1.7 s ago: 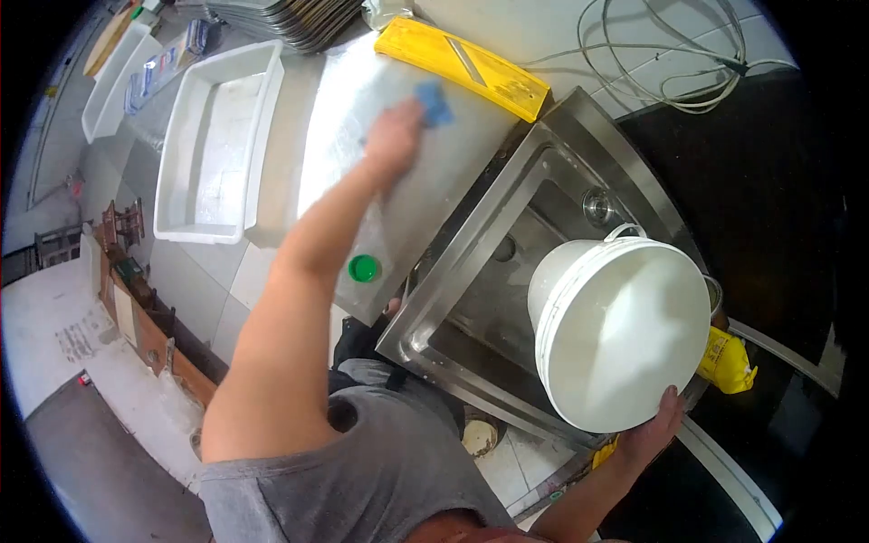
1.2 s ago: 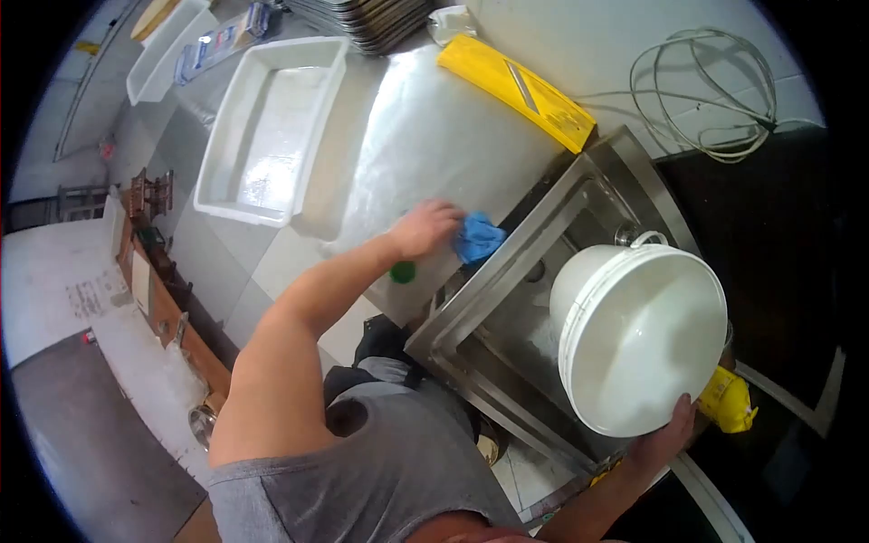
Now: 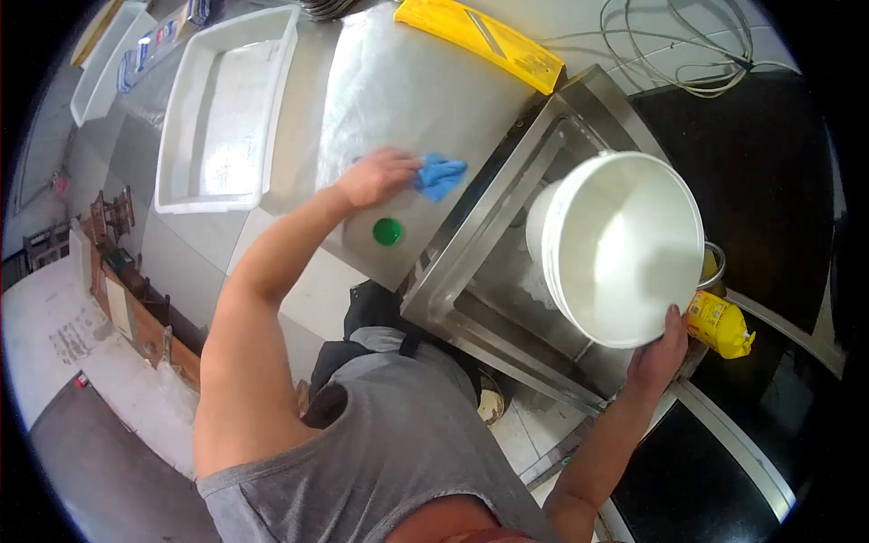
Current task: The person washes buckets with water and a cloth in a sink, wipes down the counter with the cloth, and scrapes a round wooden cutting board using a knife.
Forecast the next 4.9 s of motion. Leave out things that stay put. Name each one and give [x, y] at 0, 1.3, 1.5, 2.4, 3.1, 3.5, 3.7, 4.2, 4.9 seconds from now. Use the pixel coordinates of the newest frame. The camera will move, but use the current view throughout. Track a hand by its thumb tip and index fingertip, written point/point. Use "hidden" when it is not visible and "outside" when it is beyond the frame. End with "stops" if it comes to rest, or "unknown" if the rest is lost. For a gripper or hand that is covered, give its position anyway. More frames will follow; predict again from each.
blue cloth: [437, 176] [340, 179] stops
large cream-white bucket: [618, 250] [454, 85] stops
green bottle cap: [387, 232] [476, 290] [516, 359] [523, 379] hidden hidden hidden hidden hidden
left hand: [401, 184]/[412, 176] [475, 304]/[492, 277] [517, 377]/[542, 357] [516, 379]/[549, 370] [508, 374]/[544, 370] [516, 379]/[542, 370] [519, 378]/[540, 372] [523, 388]/[546, 376] [455, 270]/[457, 258]
right hand: [677, 306]/[668, 290] [522, 319]/[512, 306] [540, 362]/[530, 348] [526, 380]/[533, 384] [541, 323]/[547, 319] [507, 359]/[511, 356] [504, 367]/[507, 366] [514, 370]/[517, 371] [527, 445]/[524, 445]

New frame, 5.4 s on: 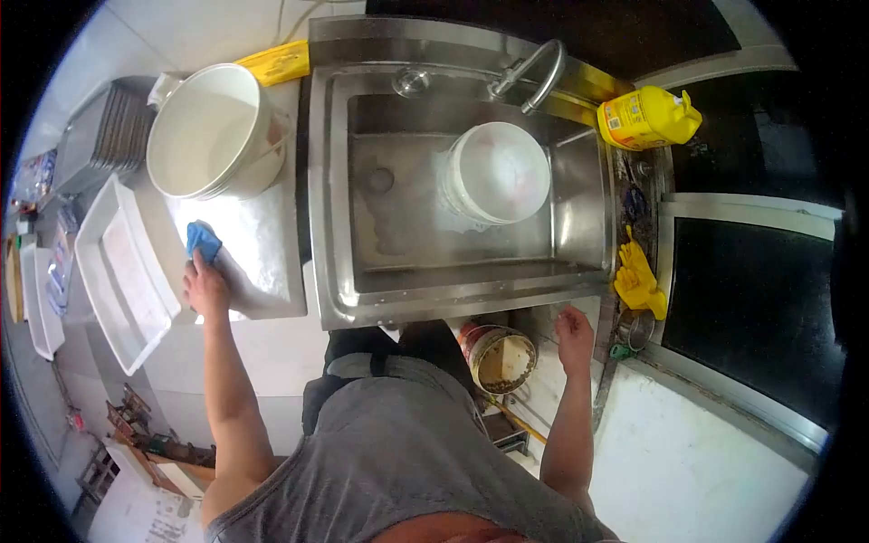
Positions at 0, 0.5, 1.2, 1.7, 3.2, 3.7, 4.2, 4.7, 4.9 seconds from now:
blue cloth: [204, 243] [416, 198] hidden hidden [497, 210] [488, 230] [485, 217] [481, 221] [485, 214]
small white bucket with red label: [496, 175] [493, 174] [473, 184] [480, 192] [533, 206] [506, 199] [502, 201] [493, 210] [494, 211]
left hand: [211, 269]/[196, 251] [421, 184]/[402, 177] [470, 189]/[465, 181] [460, 184]/[452, 182] [502, 224]/[489, 213] [473, 225]/[461, 223] [479, 230]/[474, 229] [478, 238]/[476, 237] [474, 235]/[473, 237]
right hand: [560, 318]/[565, 310] [543, 185]/[541, 186] [529, 174]/[533, 174] [526, 177]/[532, 169] [562, 187]/[569, 177] [524, 180]/[536, 159] [502, 181]/[514, 152] [491, 177]/[499, 153] [487, 174]/[493, 149]

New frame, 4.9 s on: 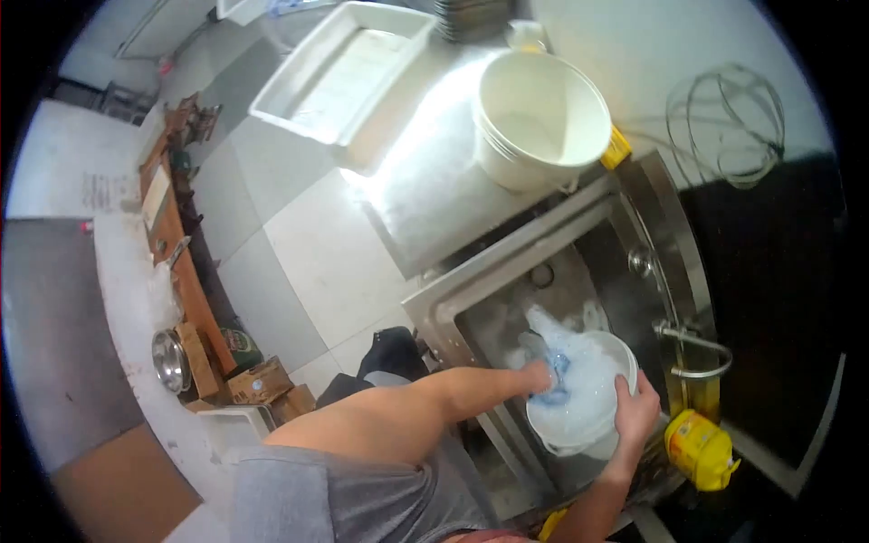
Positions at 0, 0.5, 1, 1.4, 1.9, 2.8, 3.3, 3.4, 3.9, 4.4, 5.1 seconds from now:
blue cloth: [555, 379] [579, 346] [566, 344] [558, 311] [555, 304] [528, 335] [528, 335] [528, 335] hidden hidden hidden
small white bucket with red label: [581, 394] [602, 388] [592, 388] [572, 358] [558, 339] [545, 343] [548, 336] [548, 336] [548, 336] hidden hidden
left hand: [541, 384]/[539, 384] [549, 386]/[550, 382] [543, 381]/[542, 377] [527, 345]/[525, 328] [524, 332]/[522, 303] [548, 383]/[549, 376] [516, 376]/[519, 360] [441, 341]/[440, 327] [224, 301]/[226, 303] [202, 324]/[205, 326] [198, 298]/[202, 300]
right hand: [622, 379]/[638, 369] [655, 391]/[646, 388] [633, 394]/[636, 387] [602, 385]/[603, 380] [572, 370]/[566, 368] [594, 398]/[582, 379] [597, 443]/[599, 432] [594, 446]/[596, 433] [376, 264]/[403, 245] [206, 110]/[217, 99] [149, 119]/[157, 115]

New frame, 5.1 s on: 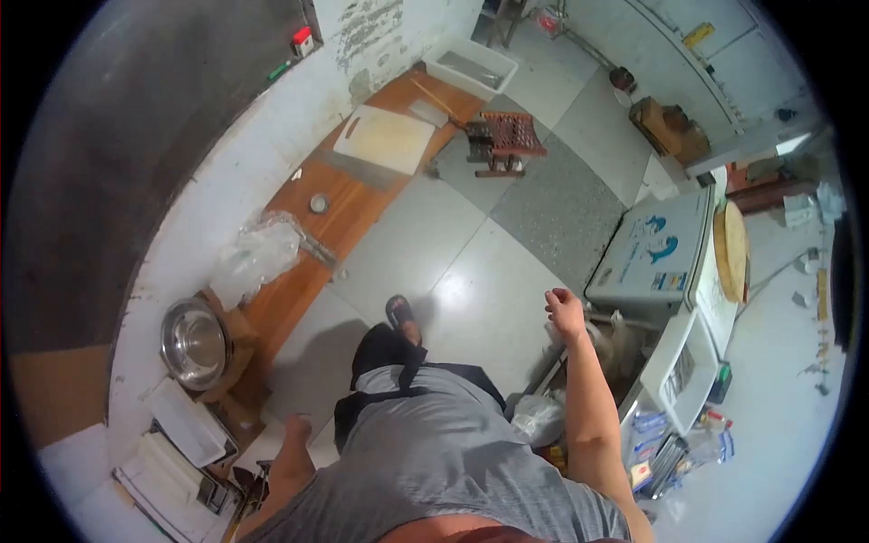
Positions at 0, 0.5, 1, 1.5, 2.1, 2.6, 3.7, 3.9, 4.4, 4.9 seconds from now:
large cleaver with dark handle: [437, 115] [437, 115] [433, 113] [433, 106] [492, 71] [659, 125] [764, 277] [767, 266] [754, 262] [749, 265]
left hand: [306, 419]/[305, 417] [297, 370]/[298, 375] [337, 341]/[332, 349] [363, 361]/[364, 360] [365, 318]/[367, 323] [382, 191]/[383, 192] [615, 141]/[615, 139] [630, 138]/[625, 136] [650, 143]/[644, 140] [645, 142]/[638, 139]
right hand: [548, 293]/[551, 293] [500, 150]/[508, 154] [460, 127]/[472, 128] [455, 117]/[462, 121] [515, 98]/[520, 104] [650, 160]/[649, 167] [755, 294]/[750, 298] [762, 283]/[761, 294] [750, 283]/[754, 288] [747, 289]/[748, 294]

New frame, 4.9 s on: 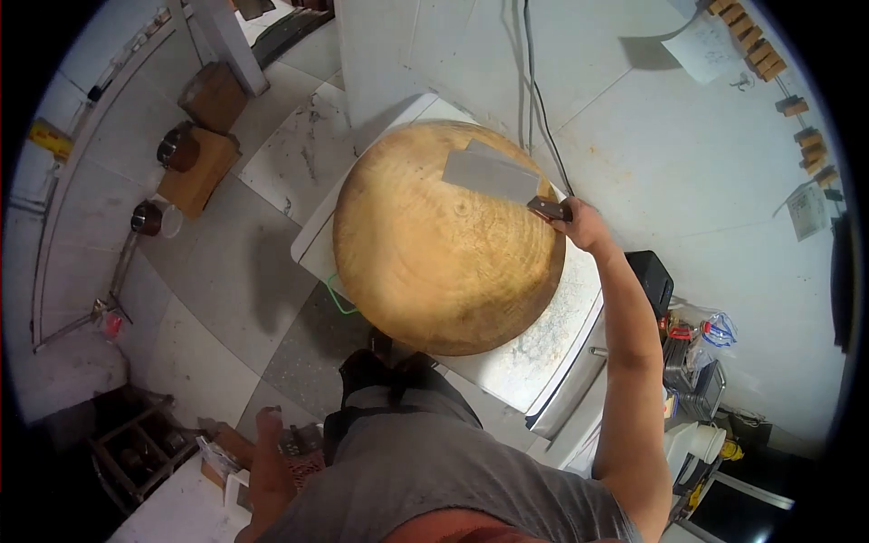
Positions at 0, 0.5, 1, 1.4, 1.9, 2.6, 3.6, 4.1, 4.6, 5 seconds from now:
large cleaver with dark handle: [501, 181] [493, 177] [473, 178] [452, 186] [455, 185] [457, 201] [438, 216] [417, 201] [409, 192] [327, 155]
left hand: [276, 406]/[277, 412] [272, 409]/[273, 415] [275, 397]/[274, 400] [281, 393]/[279, 396] [276, 383]/[274, 383] [251, 376]/[245, 382] [218, 262]/[217, 264] [221, 263]/[223, 263] [220, 270]/[219, 270] [220, 261]/[222, 260]
right hand: [556, 224]/[563, 210] [539, 224]/[547, 202] [500, 218]/[512, 223] [468, 226]/[485, 243] [470, 229]/[486, 247] [467, 250]/[479, 260] [432, 245]/[441, 266] [405, 230]/[420, 257] [399, 219]/[412, 247] [324, 189]/[342, 208]

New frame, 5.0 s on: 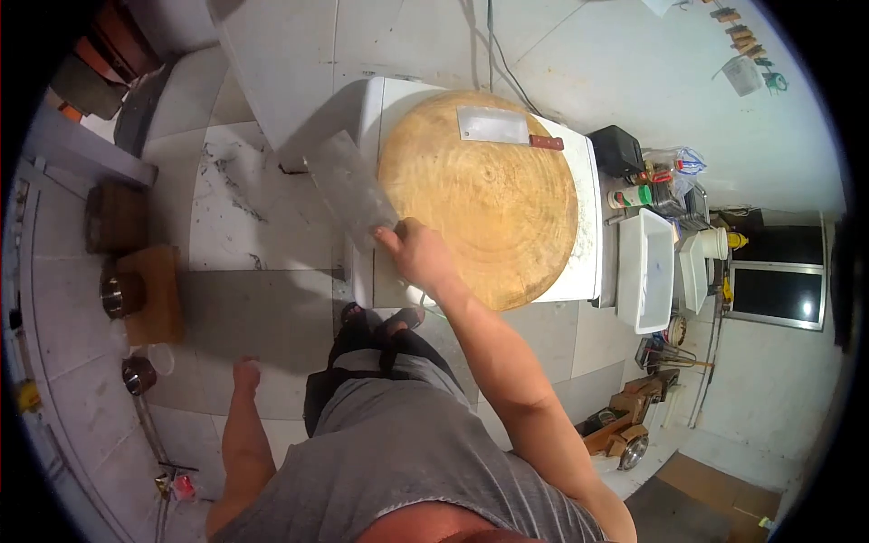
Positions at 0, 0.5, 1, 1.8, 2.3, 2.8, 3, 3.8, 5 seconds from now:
large cleaver with dark handle: [356, 195] [478, 198] [451, 201] [470, 203] [469, 205] [478, 203] [466, 206] [403, 212] [596, 320]
left hand: [256, 359]/[255, 357] [259, 373]/[259, 376] [263, 357]/[262, 356] [264, 369]/[260, 366] [257, 362]/[255, 364] [254, 366]/[257, 366] [256, 371]/[259, 371] [256, 356]/[256, 354] [542, 149]/[542, 140]
right hand: [386, 232]/[404, 237] [483, 232]/[497, 242] [458, 235]/[474, 246] [476, 236]/[490, 248] [475, 238]/[486, 249] [483, 234]/[494, 245] [473, 240]/[487, 250] [423, 250]/[430, 256] [590, 344]/[583, 355]

